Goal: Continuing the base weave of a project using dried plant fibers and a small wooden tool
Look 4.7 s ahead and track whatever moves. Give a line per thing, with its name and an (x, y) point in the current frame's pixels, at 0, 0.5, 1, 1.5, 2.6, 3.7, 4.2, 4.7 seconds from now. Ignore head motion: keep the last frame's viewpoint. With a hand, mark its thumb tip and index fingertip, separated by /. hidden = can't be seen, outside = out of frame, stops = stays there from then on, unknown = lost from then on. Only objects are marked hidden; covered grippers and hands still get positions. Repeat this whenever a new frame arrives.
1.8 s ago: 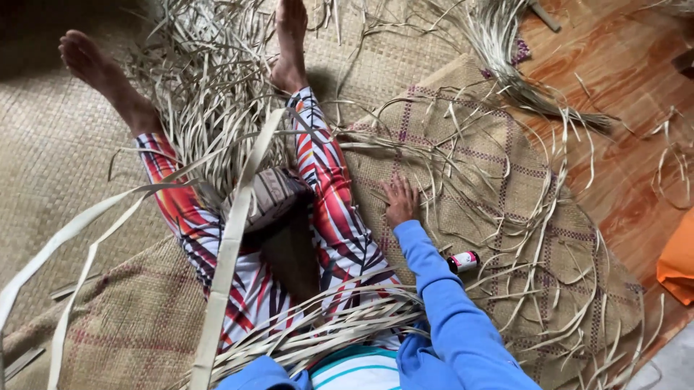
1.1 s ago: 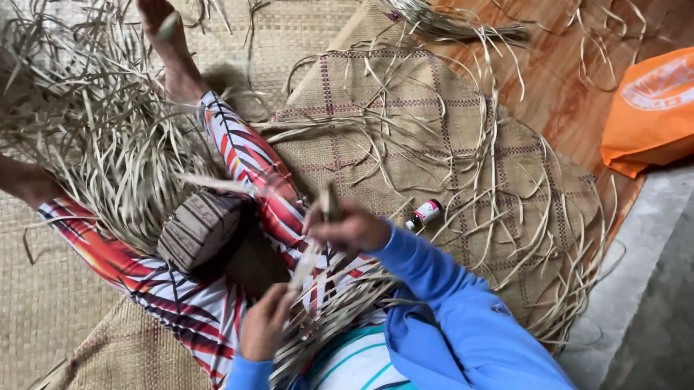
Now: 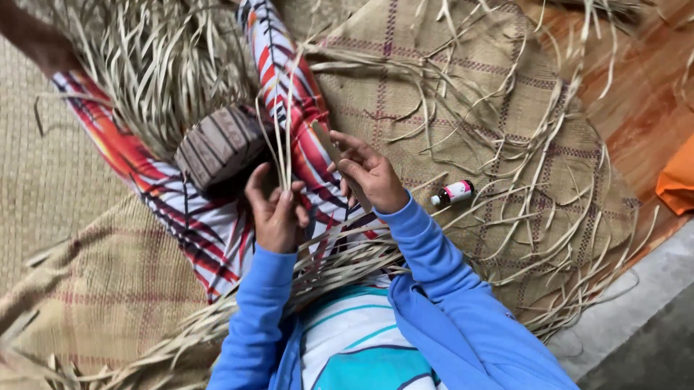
small flat wooden stick: (336, 157) (324, 181) (343, 172) (358, 177) (350, 140) (351, 188) (323, 193) (374, 117)
small bunch of dried fiber strips: (285, 163) (297, 164) (327, 166) (331, 173) (340, 196) (329, 196) (326, 183) (322, 217)
left hand: (285, 193)/(258, 170) (301, 198)/(295, 179) (323, 203)/(329, 203) (321, 209)/(326, 217) (330, 233)/(334, 242) (320, 228)/(327, 241) (327, 228)/(331, 241) (294, 277)/(305, 280)
right hand: (342, 159)/(337, 134) (351, 159)/(317, 165) (326, 186)/(331, 189) (347, 174)/(333, 176) (331, 138)/(349, 148) (343, 183)/(330, 200) (308, 193)/(323, 206) (366, 117)/(370, 123)

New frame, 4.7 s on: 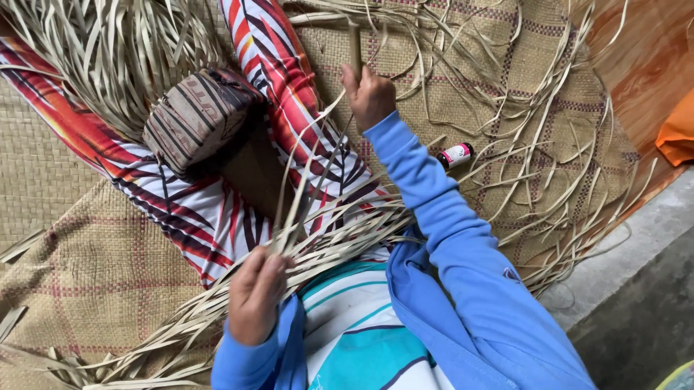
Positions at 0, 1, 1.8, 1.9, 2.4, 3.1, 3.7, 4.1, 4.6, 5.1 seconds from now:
small flat wooden stick: (356, 65) (273, 190) (362, 43) (379, 36) (305, 161) (265, 188) (298, 91) (378, 14) (268, 182) (265, 159)
small bunch of dried fiber strips: (304, 190) (279, 149) (302, 215) (302, 220) (299, 197) (330, 154) (315, 201) (301, 235) (325, 143) (310, 182)
left hand: (277, 261)/(290, 263) (295, 203)/(300, 226) (271, 292)/(281, 302) (255, 305)/(268, 316) (298, 215)/(299, 238) (303, 218)/(298, 244) (305, 250)/(304, 275) (261, 330)/(254, 354) (301, 238)/(300, 255) (303, 236)/(297, 268)
right hand: (347, 66)/(351, 72) (269, 196)/(293, 193) (355, 44)/(362, 62) (373, 37)/(378, 53) (293, 180)/(304, 182) (264, 203)/(272, 188) (288, 102)/(302, 94) (368, 8)/(376, 8) (277, 195)/(283, 203) (267, 169)/(280, 163)

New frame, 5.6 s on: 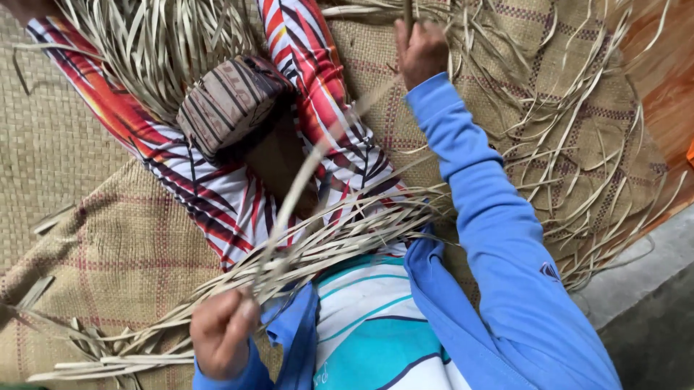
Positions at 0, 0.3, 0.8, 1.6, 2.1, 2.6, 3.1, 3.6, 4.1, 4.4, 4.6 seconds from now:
small flat wooden stick: (409, 22) (351, 131) (317, 106) (379, 151) (303, 195) (289, 195) (384, 52) (364, 170) (277, 218) (320, 138) (350, 103)
small bunch of dried fiber strips: (293, 206) (323, 181) (316, 198) (269, 185) (285, 177) (289, 171) (257, 254) (309, 186) (337, 174) (287, 237) (273, 243)
left hand: (258, 310)/(248, 332) (313, 220)/(308, 241) (315, 251)/(305, 278) (276, 216)/(282, 242) (298, 217)/(301, 239) (310, 222)/(318, 244) (206, 345)/(215, 345) (301, 241)/(304, 239) (293, 261)/(295, 260) (241, 300)/(250, 318) (194, 337)/(205, 347)
right hand: (400, 23)/(404, 38) (349, 134)/(337, 143) (307, 117)/(318, 125) (396, 158)/(365, 172) (290, 211)/(304, 203) (286, 207)/(301, 204) (377, 57)/(382, 74) (345, 177)/(327, 180) (271, 225)/(291, 223) (309, 150)/(322, 148) (338, 112)/(350, 114)

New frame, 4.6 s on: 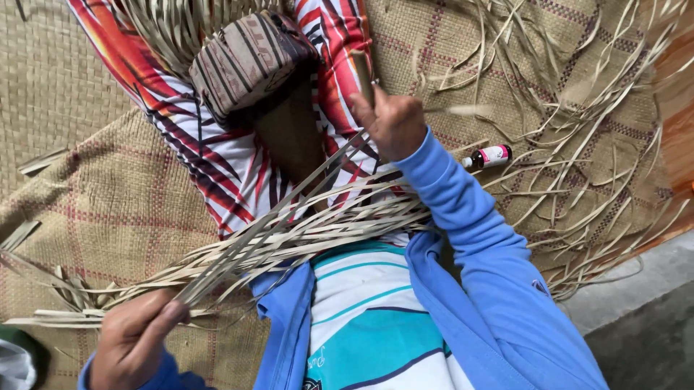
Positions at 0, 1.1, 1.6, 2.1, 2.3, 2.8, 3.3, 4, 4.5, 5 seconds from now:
small flat wooden stick: (367, 89) (326, 156) (322, 188) (321, 144) (359, 109) (434, 35) (339, 174) (298, 169) (432, 22) (284, 204)
small bunch of dried fiber strips: (271, 222) (314, 189) (296, 183) (309, 199) (319, 201) (287, 177) (295, 188) (312, 213) (306, 214) (326, 166)
left hand: (176, 311)/(186, 322) (311, 197)/(308, 201) (305, 211)/(305, 217) (306, 225)/(305, 237) (300, 242)/(299, 252) (276, 238)/(279, 244) (298, 229)/(300, 241) (315, 236)/(306, 252) (270, 291)/(275, 301) (315, 241)/(304, 260)
right hand: (354, 96)/(364, 100) (314, 156)/(309, 170) (311, 193)/(304, 202) (302, 155)/(320, 162) (343, 111)/(357, 120) (422, 35)/(424, 58) (308, 183)/(312, 185) (287, 179)/(314, 182) (424, 30)/(431, 49) (285, 225)/(304, 223)

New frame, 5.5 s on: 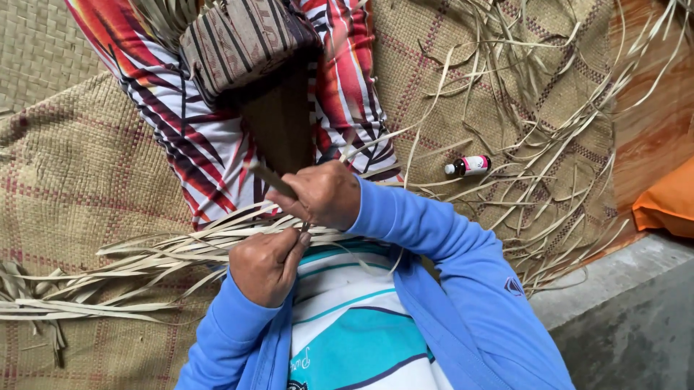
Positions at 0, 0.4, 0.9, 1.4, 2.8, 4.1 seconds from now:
small flat wooden stick: (280, 185) (336, 74) (438, 8) (267, 200) (312, 202) (437, 51)
small bunch of dried fiber strips: (309, 220) (320, 193) (311, 206) (329, 175) (291, 199) (303, 206)
left hand: (308, 234)/(293, 259) (293, 262)/(285, 278) (269, 277)/(268, 291) (300, 254)/(291, 269) (288, 235)/(284, 256) (267, 264)/(267, 274)
right hand: (271, 196)/(297, 200) (329, 79)/(346, 98) (428, 2)/(433, 19) (267, 216)/(275, 210) (296, 216)/(316, 218) (429, 41)/(427, 66)

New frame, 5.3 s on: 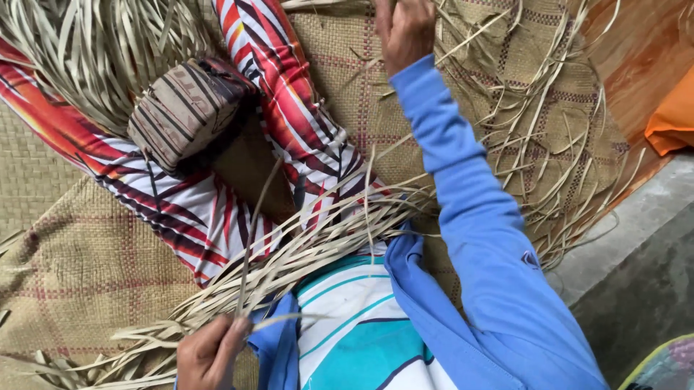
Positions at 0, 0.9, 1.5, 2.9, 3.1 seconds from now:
small flat wooden stick: hidden (254, 171) (378, 77) (357, 65) (326, 145)
small bunch of dried fiber strips: (260, 227) (291, 239) (256, 185) (257, 190) (261, 202)
left hand: (247, 323)/(255, 334) (296, 284)/(296, 295) (224, 275)/(225, 272) (250, 287)/(252, 291) (262, 266)/(258, 272)

